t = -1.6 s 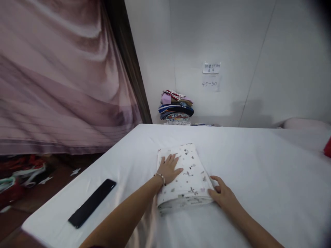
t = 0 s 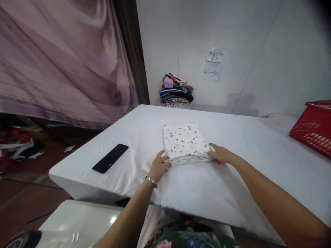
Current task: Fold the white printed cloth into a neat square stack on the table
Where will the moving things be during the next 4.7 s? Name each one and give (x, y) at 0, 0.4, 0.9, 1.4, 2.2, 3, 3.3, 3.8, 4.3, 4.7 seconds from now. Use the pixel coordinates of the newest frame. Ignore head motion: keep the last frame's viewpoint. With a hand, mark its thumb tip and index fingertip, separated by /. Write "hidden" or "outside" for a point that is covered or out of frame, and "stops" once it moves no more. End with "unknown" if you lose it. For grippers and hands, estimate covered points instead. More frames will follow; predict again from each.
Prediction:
left hand: (170, 163)/(165, 150) (173, 166)/(171, 148) (169, 165)/(170, 152) (169, 168)/(173, 161) (186, 173)/(184, 154) (186, 178)/(186, 155) (186, 177)/(187, 156) (185, 175)/(187, 157) (182, 160)/(183, 155) (182, 157)/(184, 156)
right hand: (208, 153)/(209, 144) (209, 153)/(210, 146) (209, 153)/(210, 146) (209, 153)/(211, 147) (186, 131)/(190, 125) (174, 131)/(176, 125) (170, 134)/(171, 127) (192, 138)/(194, 132) (199, 158)/(195, 150) (201, 153)/(196, 152)

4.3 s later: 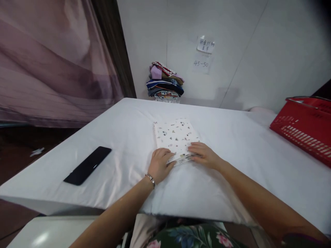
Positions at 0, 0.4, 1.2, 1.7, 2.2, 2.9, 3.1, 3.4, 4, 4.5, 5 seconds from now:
left hand: (174, 161)/(175, 156) (174, 158)/(176, 157) (175, 156)/(178, 156) (179, 156)/(181, 154) stops
right hand: (192, 158)/(187, 150) (194, 153)/(188, 151) stops

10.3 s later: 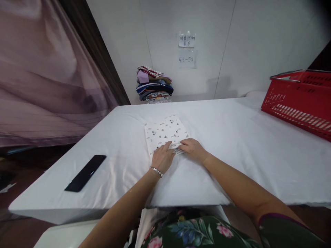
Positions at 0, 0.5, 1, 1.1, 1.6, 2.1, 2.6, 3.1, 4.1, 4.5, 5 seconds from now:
left hand: (174, 153)/(173, 154) (171, 152)/(173, 153) (170, 155)/(170, 155) (167, 156)/(168, 156) (164, 158)/(165, 156) (168, 156)/(168, 155) (158, 159)/(161, 157) (155, 163)/(158, 161) (168, 155)/(169, 152) (167, 153)/(168, 151) (171, 156)/(173, 153)

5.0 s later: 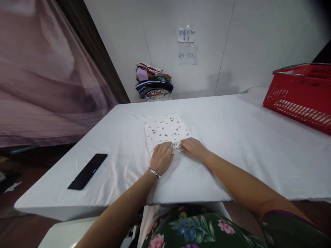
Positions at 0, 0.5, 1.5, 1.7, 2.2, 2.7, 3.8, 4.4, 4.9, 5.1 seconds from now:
left hand: (172, 154)/(174, 151) (174, 151)/(175, 152) (176, 150)/(175, 147) (175, 149)/(175, 146) (175, 147)/(174, 147) (174, 145)/(173, 147) (167, 155)/(174, 147) (161, 158)/(169, 148) (154, 163)/(163, 155) (153, 163)/(162, 154)
right hand: (183, 147)/(180, 147) (183, 148)/(179, 147) (184, 148)/(179, 142) (189, 147)/(183, 139) (192, 145)/(188, 136) (194, 144)/(188, 134) (196, 143)/(189, 141) (187, 157)/(178, 149) (184, 155)/(178, 144) (187, 154)/(180, 144)

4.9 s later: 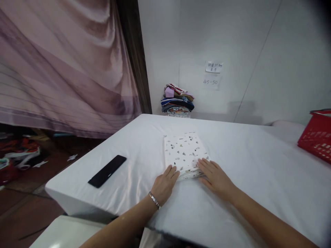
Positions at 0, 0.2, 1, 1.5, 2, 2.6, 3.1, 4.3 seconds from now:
left hand: (170, 180)/(180, 173) (169, 180)/(178, 173) (172, 177)/(173, 171) (170, 171)/(170, 178) (170, 171)/(171, 179) (169, 170)/(172, 175) (169, 171)/(174, 170) (165, 149)/(165, 144)
right hand: (202, 180)/(197, 166) (205, 179)/(199, 166) (185, 173)/(181, 172) (184, 171)/(180, 171) (181, 174)/(179, 178) (175, 174)/(173, 175) (175, 174)/(171, 176) (208, 156)/(212, 151)

